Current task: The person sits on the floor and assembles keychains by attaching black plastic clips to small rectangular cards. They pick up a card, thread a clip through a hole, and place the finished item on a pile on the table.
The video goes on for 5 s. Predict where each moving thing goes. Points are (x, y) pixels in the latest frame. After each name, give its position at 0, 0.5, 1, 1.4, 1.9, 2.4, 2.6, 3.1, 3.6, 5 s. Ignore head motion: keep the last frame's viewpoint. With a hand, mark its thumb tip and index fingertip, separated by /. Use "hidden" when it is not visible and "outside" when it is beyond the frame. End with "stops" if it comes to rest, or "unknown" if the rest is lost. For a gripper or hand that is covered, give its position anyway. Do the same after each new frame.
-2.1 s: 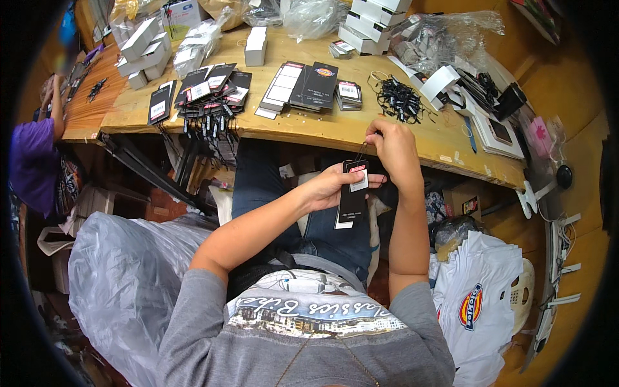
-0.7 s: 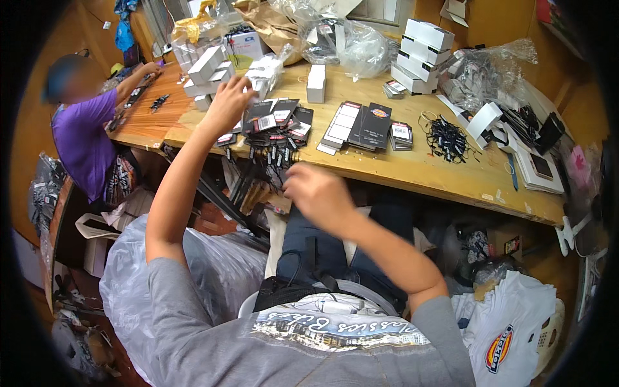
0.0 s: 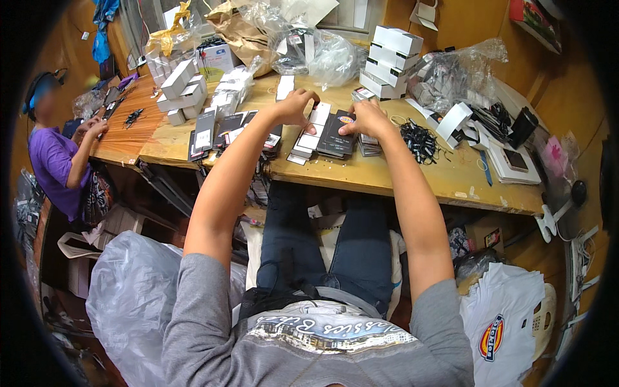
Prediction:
black Dickies card: (339, 134) (342, 115) (335, 157) (349, 187) (355, 205) (359, 212) (361, 207) (363, 202) (355, 224) (341, 199)
long white label card: (313, 128) (318, 126) (323, 185) (338, 214) (342, 227) (340, 231) (339, 225) (331, 222) (331, 242) hidden
small barcode tag: (368, 138) (368, 138) (366, 134) (354, 177) (354, 198) (360, 208) (362, 202) (367, 198) (358, 221) (350, 202)
black cord with plastic clip: hidden hidden hidden hidden (429, 148) (442, 91) (433, 96) (393, 177) (402, 188) (361, 206)
left hand: (312, 130)/(316, 101) (321, 93)/(316, 87) (325, 135)/(321, 131) (341, 170)/(334, 168) (352, 189)/(346, 184) (358, 198)/(355, 192) (358, 194)/(357, 188) (363, 188)/(362, 178) (357, 211)/(354, 204) (346, 201)/(342, 188)
right hand: (341, 136)/(353, 113) (343, 97)/(345, 82) (369, 133)/(373, 127) (362, 162)/(366, 157) (429, 148)/(432, 144) (442, 94)/(438, 89) (437, 100)/(432, 93) (400, 182)/(398, 176) (438, 177)/(432, 176) (361, 205)/(363, 204)

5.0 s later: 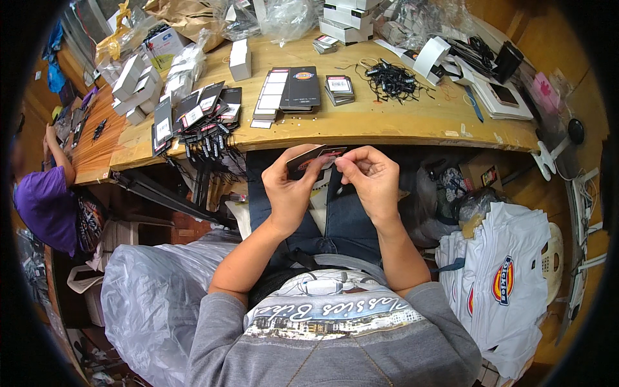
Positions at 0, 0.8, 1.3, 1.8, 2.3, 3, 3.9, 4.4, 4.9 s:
black Dickies card: (315, 159) (319, 153) (324, 158) (338, 159) (334, 160) (339, 166) (325, 159) (330, 181) (320, 186)
long white label card: hidden hidden hidden hidden hidden hidden (313, 178) (314, 193) (312, 190)
small barcode tag: (327, 160) (330, 162) (339, 156) (343, 158) (341, 158) (342, 163) (339, 149) (336, 165) (327, 178)
black cord with plastic clip: (339, 162) (339, 159) (345, 160) (348, 162) (347, 161) (347, 169) (353, 181) (333, 182) (328, 176)
left hand: (322, 160)/(314, 146) (323, 161)/(324, 149) (320, 165)/(319, 154) (311, 173)/(329, 157) (324, 170)/(334, 157) (323, 173)/(331, 159) (328, 196)/(344, 179) (327, 185)/(327, 177) (319, 172)/(316, 176)
right hand: (339, 161)/(342, 159) (339, 155)/(341, 153) (344, 163)/(350, 162) (343, 165)/(349, 163) (344, 164)/(349, 164) (343, 173)/(352, 172) (344, 186)/(353, 183) (333, 190)/(342, 185) (328, 186)/(325, 165)

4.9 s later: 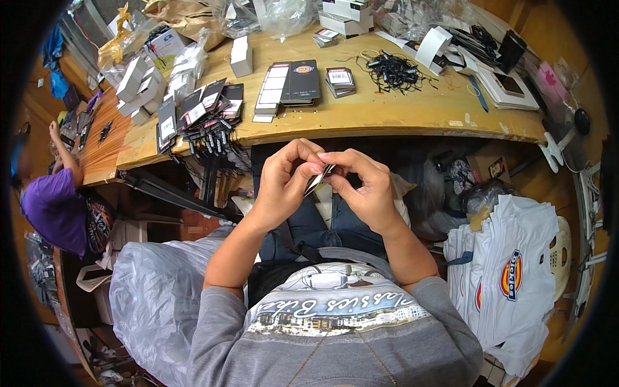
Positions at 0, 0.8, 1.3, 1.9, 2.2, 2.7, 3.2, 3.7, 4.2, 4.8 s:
black Dickies card: (321, 178) (323, 177) (337, 178) (333, 200) (330, 196) (335, 203) (363, 179) (365, 180) (210, 136) (166, 119)
long white label card: (313, 182) (316, 176) (332, 178) (327, 202) (326, 196) (330, 203) (359, 192) (360, 203) hidden hidden
small barcode tag: (328, 170) (326, 178) (339, 171) hidden hidden hidden (366, 164) (370, 165) (216, 139) (166, 127)
black cord with plastic clip: (329, 168) (328, 172) (335, 166) (360, 163) (360, 162) (354, 168) (375, 119) (367, 134) (273, 148) hidden
left hand: (319, 164)/(317, 168) (283, 134)/(293, 132) (299, 147)/(300, 131) (341, 167)/(336, 143) (340, 165)/(334, 142) (348, 170)/(345, 145) (350, 135)/(372, 143) (374, 161)/(374, 155) (210, 135)/(219, 115) (256, 83)/(264, 59)
right hand: (329, 178)/(325, 157) (343, 179)/(340, 165) (356, 168)/(354, 162) (362, 166)/(366, 154) (363, 165)/(366, 154) (359, 170)/(362, 162) (378, 121)/(376, 117) (372, 118)/(369, 116) (297, 157)/(288, 150) (307, 72)/(313, 53)

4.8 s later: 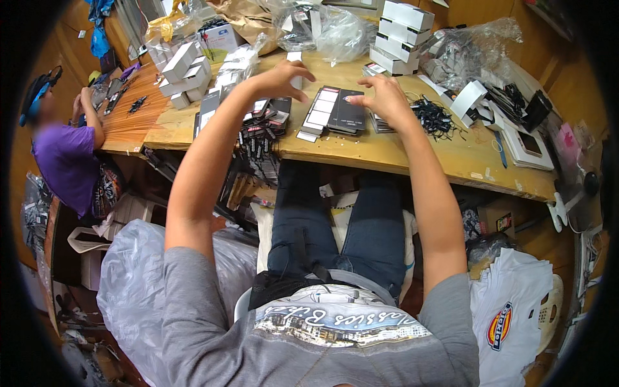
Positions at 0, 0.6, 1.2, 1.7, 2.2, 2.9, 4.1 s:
black Dickies card: (348, 109) (344, 109) (359, 79) (357, 92) (339, 121) (368, 176) (392, 161)
long white label card: (321, 109) (320, 100) (330, 84) (344, 128) (328, 157) (352, 205) (366, 182)
small barcode tag: (381, 113) (381, 113) (381, 113) (381, 113) (379, 110) (376, 161) (400, 153)
black cord with plastic clip: hidden hidden hidden hidden hidden (449, 115) (481, 70)
left hand: (301, 101)/(313, 79) (321, 106)/(325, 73) (325, 64)/(317, 57) (345, 68)/(342, 69) (328, 94)/(327, 93) (368, 151)/(361, 150) (394, 142)/(398, 136)
right hand: (352, 102)/(360, 85) (348, 115)/(356, 93) (369, 60)/(371, 51) (366, 72)/(364, 62) (385, 109)/(387, 101) (446, 112)/(447, 110) (480, 69)/(474, 64)

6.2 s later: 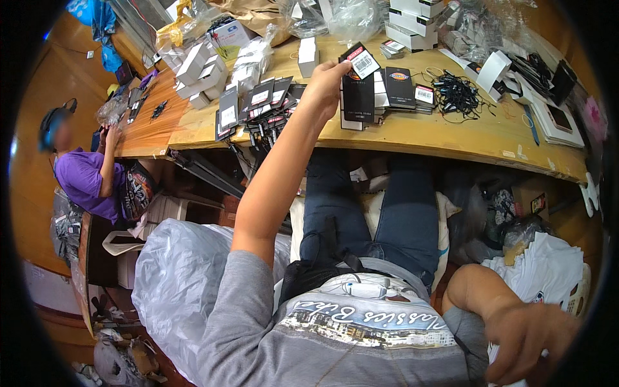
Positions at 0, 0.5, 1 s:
black Dickies card: (358, 97) (377, 172) (375, 178)
long white label card: (350, 123) (372, 204) (372, 206)
small barcode tag: (362, 63) (391, 163) (394, 175)
black cord with plastic clip: hidden (421, 163) (411, 176)
left hand: (349, 61)/(353, 64) (382, 151)/(371, 139) (384, 169)/(370, 153)

